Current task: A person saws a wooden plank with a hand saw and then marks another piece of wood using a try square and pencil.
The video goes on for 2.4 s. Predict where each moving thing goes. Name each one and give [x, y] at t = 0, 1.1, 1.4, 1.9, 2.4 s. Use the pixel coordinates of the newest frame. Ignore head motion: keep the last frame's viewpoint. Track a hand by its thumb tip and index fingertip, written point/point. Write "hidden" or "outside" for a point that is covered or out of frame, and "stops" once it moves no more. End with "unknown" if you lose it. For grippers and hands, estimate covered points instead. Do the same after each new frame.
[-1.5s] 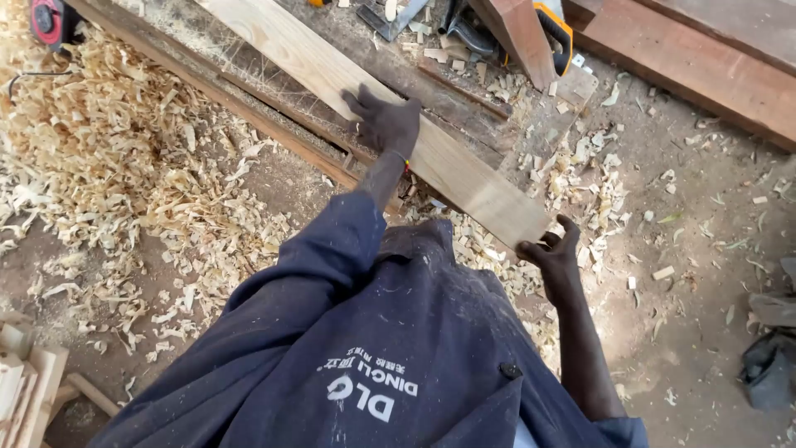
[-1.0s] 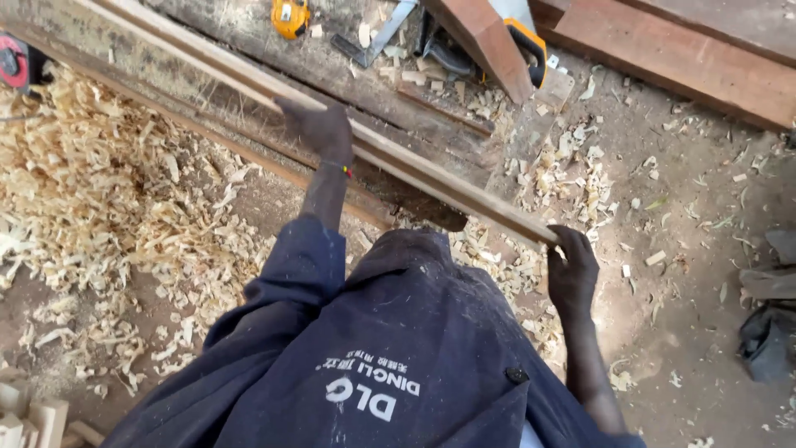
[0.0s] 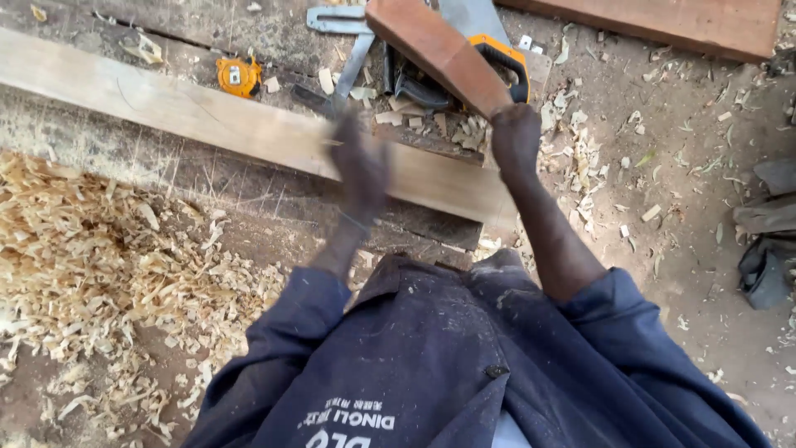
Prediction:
long pale wooden plank: [243, 127] [292, 156] [299, 170] [298, 173] [292, 168]
hand saw with orange and black handle: [485, 40] [560, 230] [521, 283] [501, 297] [510, 260]
reddish wooden mallet block: [438, 56] [315, 77] hidden hidden hidden
left hand: [393, 128]/[350, 96] [511, 168]/[503, 179] [513, 168]/[494, 166] [518, 171]/[493, 169] [514, 166]/[490, 176]
right hand: [498, 116]/[495, 123] [550, 304]/[536, 324] [508, 366]/[491, 394] [485, 378]/[474, 400] [487, 337]/[479, 364]

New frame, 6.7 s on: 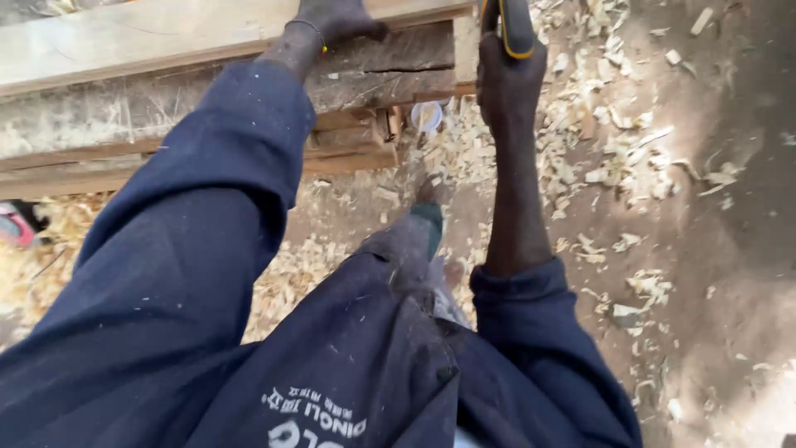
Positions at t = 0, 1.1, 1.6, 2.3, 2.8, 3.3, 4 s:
long pale wooden plank: [199, 31] [202, 48] [196, 46] [193, 53] [163, 42] [166, 32] [169, 19]
hand saw with orange and black handle: [510, 12] [479, 75] [476, 110] [479, 91] [472, 60] [476, 91] outside
left hand: [380, 49]/[356, 27] [379, 62]/[348, 33] [377, 53]/[349, 14] [376, 52]/outside [383, 58]/outside unknown
right hand: [478, 50]/[486, 85] [475, 135]/[471, 126] [467, 167]/[465, 193] [474, 141]/[476, 169] [480, 150]/[475, 172] [484, 161]/[484, 156] [469, 6]/[471, 27]

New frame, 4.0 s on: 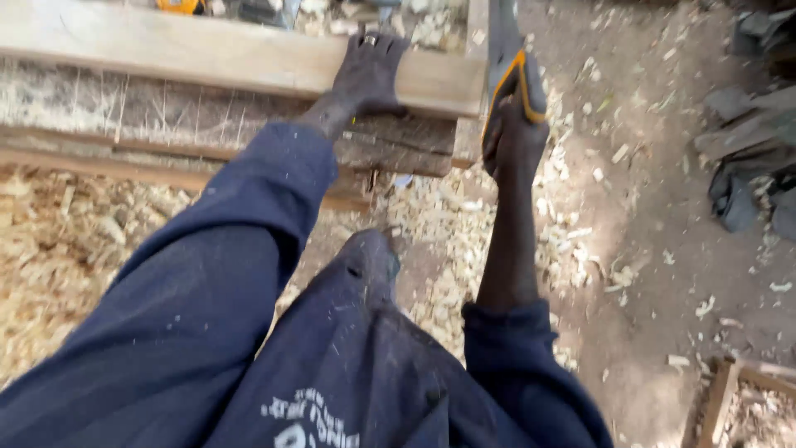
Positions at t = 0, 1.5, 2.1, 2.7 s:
long pale wooden plank: [224, 53] [240, 59] [224, 56] outside
hand saw with orange and black handle: [510, 60] [489, 261] [492, 246] outside
left hand: [410, 120]/[408, 49] [405, 118]/[411, 51] [406, 117]/[408, 50] [413, 107]/[410, 24]
right hand: [497, 127]/[497, 145] [477, 300]/[474, 317] [487, 290]/[478, 318] outside

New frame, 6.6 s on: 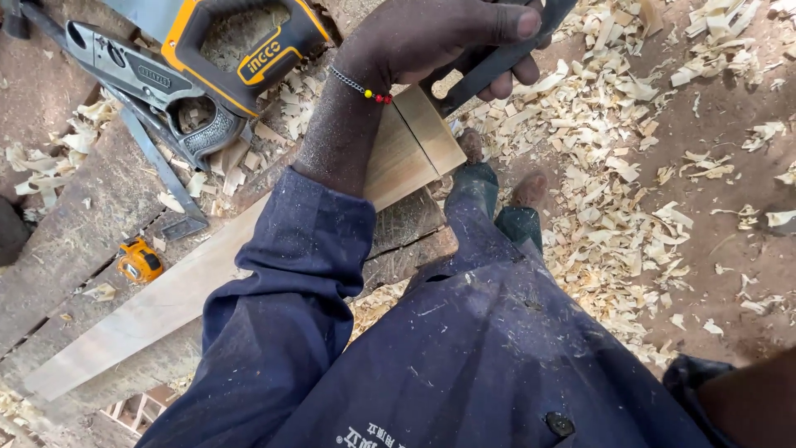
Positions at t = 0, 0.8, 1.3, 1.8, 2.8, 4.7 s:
reddish wooden mallet block: hidden hidden [697, 146] [715, 278] hidden [618, 141]
slotted metal plane blade: [498, 60] [501, 71] [488, 93] [466, 56] [482, 57] [479, 95]
left hand: [535, 25]/[538, 34] [543, 34]/[558, 37] [531, 72]/[533, 72] [484, 6]/[515, 15] [527, 8]/[528, 35] [520, 75]/[536, 70]

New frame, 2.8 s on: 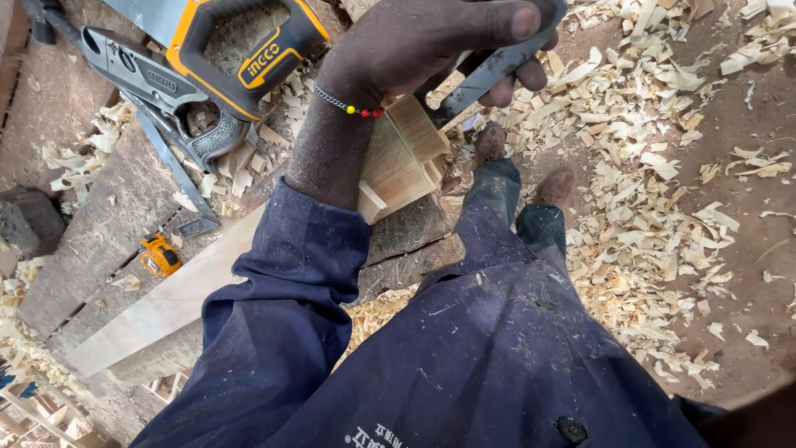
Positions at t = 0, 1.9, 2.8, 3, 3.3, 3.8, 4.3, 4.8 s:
long pale wooden plank: [224, 261] [224, 261] [224, 261] [224, 261] [224, 261] [224, 261] [224, 261] [249, 258]
hand saw with orange and black handle: [187, 27] [187, 27] [187, 27] [187, 27] [187, 27] [187, 27] [187, 27] [113, 60]
reddish wooden mallet block: hidden [645, 153] [721, 169] [770, 347] [631, 173] [659, 93] [164, 174] [183, 174]
slotted metal plane blade: [491, 68] [487, 109] [449, 113] [483, 137] [469, 135] [366, 82] [126, 210] [126, 210]
left hand: [534, 23]/[542, 46] [527, 95]/[550, 84] [468, 125]/[512, 120] [511, 136]/[523, 114] [519, 140]/[517, 135] [336, 121]/[370, 103] [117, 224]/[133, 224] [248, 218]/[220, 204]

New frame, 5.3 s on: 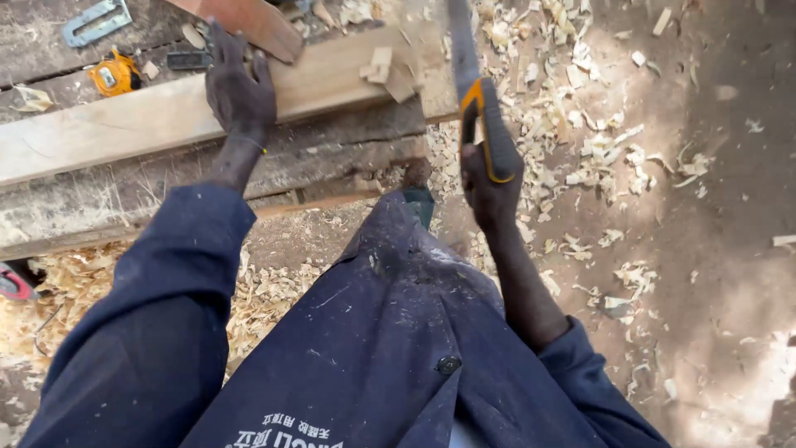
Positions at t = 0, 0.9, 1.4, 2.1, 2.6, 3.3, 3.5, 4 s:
long pale wooden plank: [193, 109] [173, 118] [149, 109] [173, 115] [178, 117] [167, 120] [172, 114] [178, 114]
hand saw with orange and black handle: [470, 87] [461, 229] outside [445, 134] [455, 171] [467, 224] [452, 133] [456, 129]
left hand: [256, 56]/[240, 35] [254, 50]/[242, 37] [355, 58]/[332, 29] [420, 21]/[408, 32] [425, 16]/[404, 38] stops
right hand: [462, 148]/[464, 161] [465, 271]/[470, 257] [504, 67]/[517, 69] [447, 198]/[454, 207] [450, 235]/[468, 204] [460, 274]/[479, 237] [452, 201]/[468, 165] [454, 198]/[468, 172]

